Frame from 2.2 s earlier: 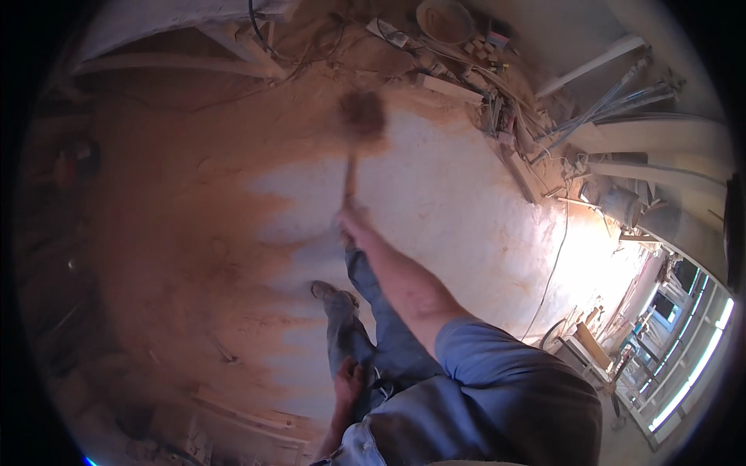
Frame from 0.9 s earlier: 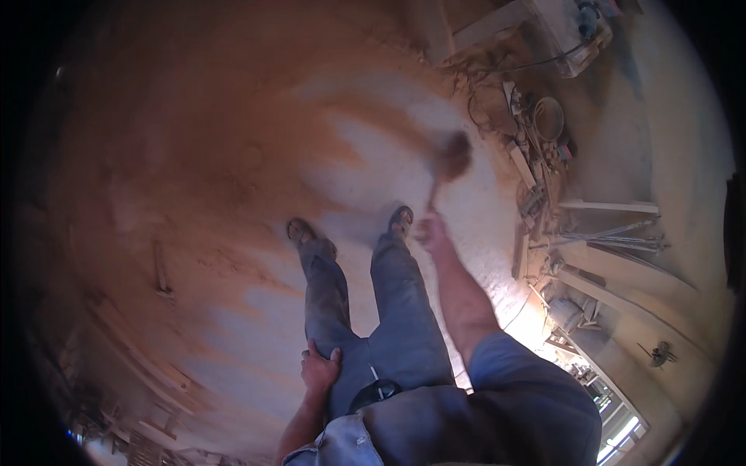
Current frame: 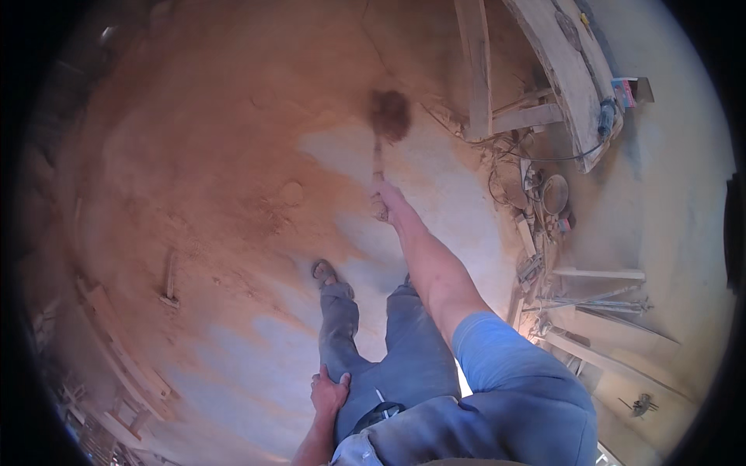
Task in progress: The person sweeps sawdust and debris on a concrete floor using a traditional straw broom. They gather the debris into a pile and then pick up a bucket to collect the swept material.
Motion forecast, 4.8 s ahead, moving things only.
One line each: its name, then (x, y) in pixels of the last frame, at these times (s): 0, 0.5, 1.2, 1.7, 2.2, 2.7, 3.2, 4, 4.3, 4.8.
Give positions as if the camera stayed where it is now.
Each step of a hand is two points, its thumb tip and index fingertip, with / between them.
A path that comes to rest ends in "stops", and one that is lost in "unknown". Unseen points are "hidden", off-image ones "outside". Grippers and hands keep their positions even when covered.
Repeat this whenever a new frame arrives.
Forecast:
straw broom: (379, 149) (445, 137) (407, 80) (416, 85) (393, 56) (453, 58) outside outside outside (328, 37)
left hand: (348, 377)/(323, 367) (356, 337)/(335, 332) (389, 270)/(366, 260) (371, 235)/(342, 221) (354, 210)/(320, 199) (368, 180)/(332, 175) (379, 159)/(342, 159) (385, 170)/(351, 173) (384, 173)/(351, 179) (374, 171)/(342, 176)
right hand: (373, 188)/(377, 187) (426, 196)/(436, 178) (440, 143)/(430, 132) (448, 147)/(443, 135) (386, 96)/(390, 93) (451, 53)/(456, 57) (390, 28)/(391, 18) (346, 26)/(348, 12) (397, 15)/(403, 15) (357, 69)/(354, 62)

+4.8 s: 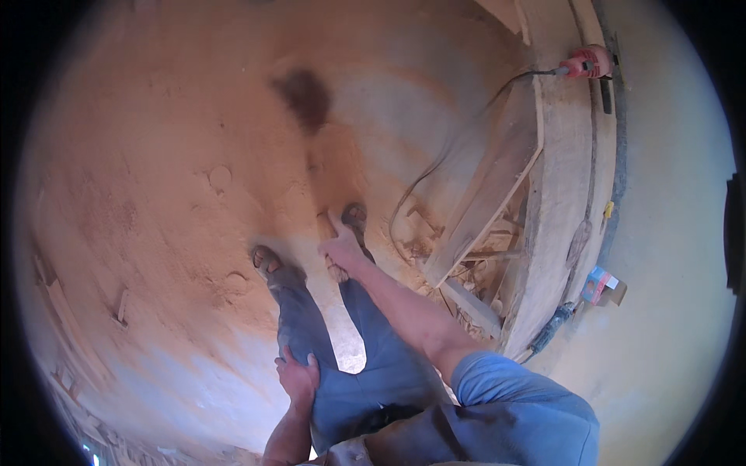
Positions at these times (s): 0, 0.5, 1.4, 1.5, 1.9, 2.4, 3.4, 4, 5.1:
straw broom: (314, 167) (412, 126) (414, 39) (392, 35) (304, 47) (195, 127) (396, 216) (251, 165) (291, 333)
left hand: (311, 359)/(285, 349) (307, 360)/(282, 350) (353, 331)/(318, 327) (358, 322)/(322, 319) (360, 338)/(327, 336) (345, 349)/(315, 344) (332, 374)/(305, 365) (308, 382)/(289, 373) (442, 310)/(423, 315)
right hand: (326, 247)/(331, 216) (392, 156)/(395, 164) (399, 74)/(408, 74) (376, 88)/(383, 88) (347, 128)/(345, 106) (250, 179)/(245, 171) (394, 266)/(390, 254) (304, 230)/(305, 226) (316, 319)/(320, 318)

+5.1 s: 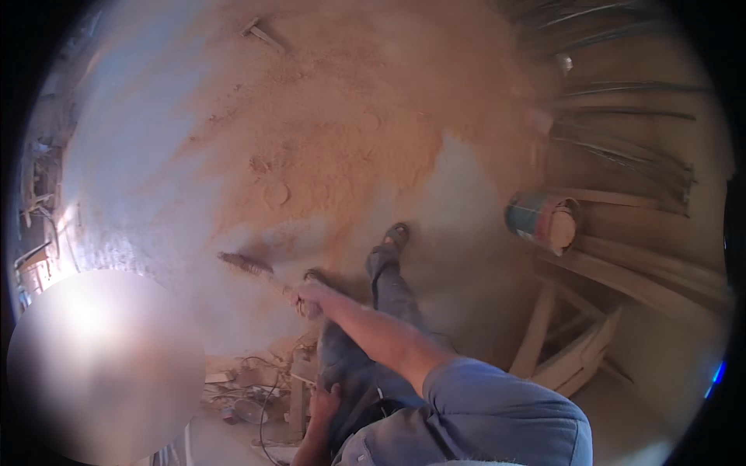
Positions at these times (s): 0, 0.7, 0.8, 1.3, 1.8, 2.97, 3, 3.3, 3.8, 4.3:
straw broom: (272, 278) (258, 303) (280, 292) (417, 151) (385, 236) (402, 134) (380, 149) (223, 272) (271, 114) (181, 162)
left hand: (340, 388)/(319, 377) (344, 391)/(322, 385) (356, 388)/(333, 382) (425, 370)/(395, 365) (461, 358)/(438, 354) (438, 315)/(411, 307) (432, 314)/(403, 305) (366, 321)/(335, 316) (335, 313)/(311, 308) (351, 279)/(322, 278)
right hand: (294, 302)/(294, 304) (291, 335)/(286, 329) (301, 317)/(300, 313) (442, 209)/(444, 210) (429, 240)/(428, 240) (459, 171)/(454, 172) (446, 181)/(441, 183) (251, 285)/(249, 281) (308, 112)/(310, 120) (202, 170)/(206, 174)

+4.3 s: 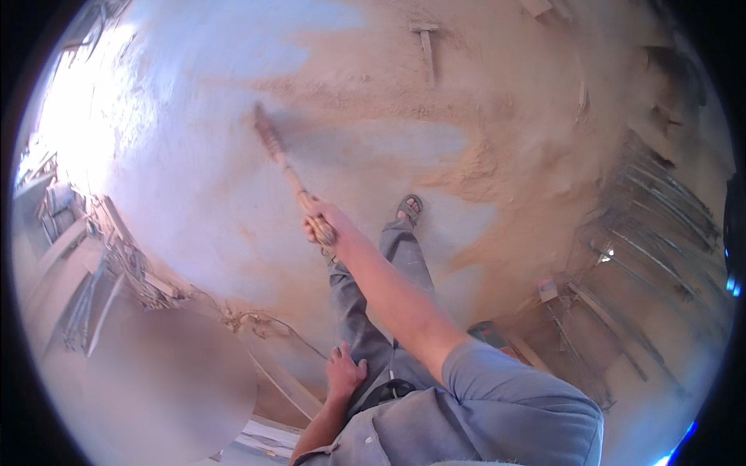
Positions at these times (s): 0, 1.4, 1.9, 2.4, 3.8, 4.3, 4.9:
straw broom: (291, 175) (337, 53) (444, 61) (475, 122) outside outside (484, 74)
hammer: (427, 49) (427, 49) (415, 53) (402, 57) outside stops
left hand: (363, 363)/(342, 344) (302, 212)/(284, 190) (332, 111)/(318, 105) (413, 64)/(402, 59) (260, 36)/(251, 37) (272, 74)/(267, 66) (287, 78)/(276, 72)
right hand: (310, 210)/(310, 211) (381, 77)/(371, 86) (489, 142)/(468, 133) (496, 188)/(471, 175) (443, 25)/(432, 29) (385, 23)/(385, 30) (478, 127)/(469, 123)

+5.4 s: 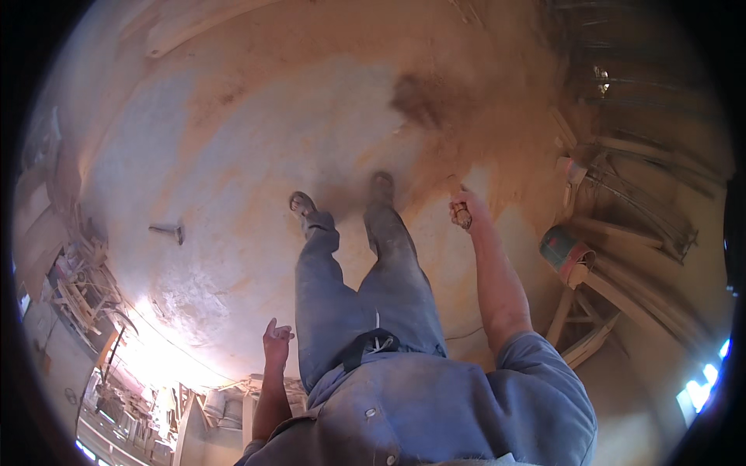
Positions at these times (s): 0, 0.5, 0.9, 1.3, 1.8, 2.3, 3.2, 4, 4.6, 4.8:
straw broom: (441, 151) (193, 186) (162, 154) (225, 81) (208, 49) (381, 29) (451, 155) (484, 154) (495, 216) (521, 162)
left hand: (286, 330)/(275, 319) (221, 301)/(218, 293) (188, 311)/(190, 308) (180, 287)/(182, 283) (184, 275)/(182, 273) (171, 173)/(168, 165) (191, 119)/(194, 101) (383, 107)/(372, 78) (382, 73)/(373, 57) (437, 74)/(422, 56)
right hand: (452, 201)/(455, 188) (224, 219)/(224, 204) (182, 155)/(185, 159) (232, 121)/(234, 127) (231, 49)/(226, 56) (362, 70)/(362, 69) (406, 215)/(417, 205) (443, 176)/(445, 171) (467, 200)/(464, 201) (488, 180)/(488, 176)

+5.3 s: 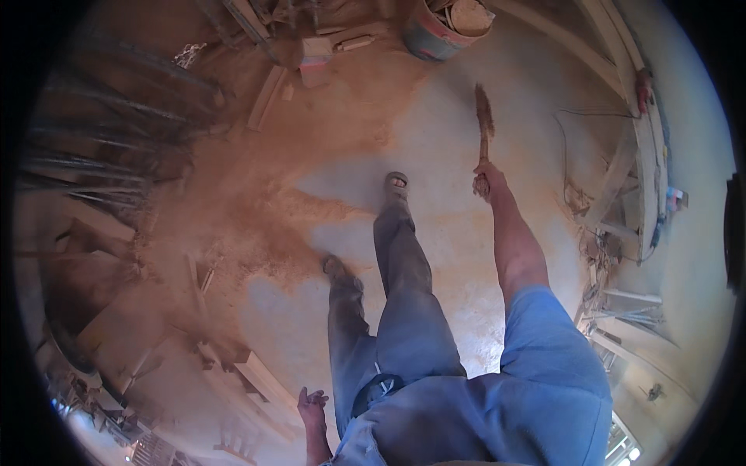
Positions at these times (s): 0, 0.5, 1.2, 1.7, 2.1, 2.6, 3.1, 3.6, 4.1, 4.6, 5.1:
straw broom: (484, 142) (425, 105) (389, 132) (291, 215) (292, 170) (361, 187) (308, 243) (410, 257) (248, 311) (262, 282) (237, 278)
left hand: (318, 395)/(306, 387) (368, 316)/(343, 309) (375, 328)/(359, 321) (368, 356)/(352, 346) (373, 360)/(359, 353) (360, 367)/(347, 360) (366, 373)/(349, 364) (349, 397)/(332, 390) (307, 413)/(297, 406) (256, 381)/(245, 376) (217, 305)/(202, 301)
right hand: (471, 170)/(472, 172) (448, 160)/(446, 141) (436, 191)/(429, 166) (331, 257)/(327, 242) (316, 214)/(320, 214) (395, 239)/(395, 214) (339, 288)/(335, 276) (412, 294)/(414, 288) (270, 337)/(274, 334) (273, 306)/(278, 308) (252, 343)/(261, 319)

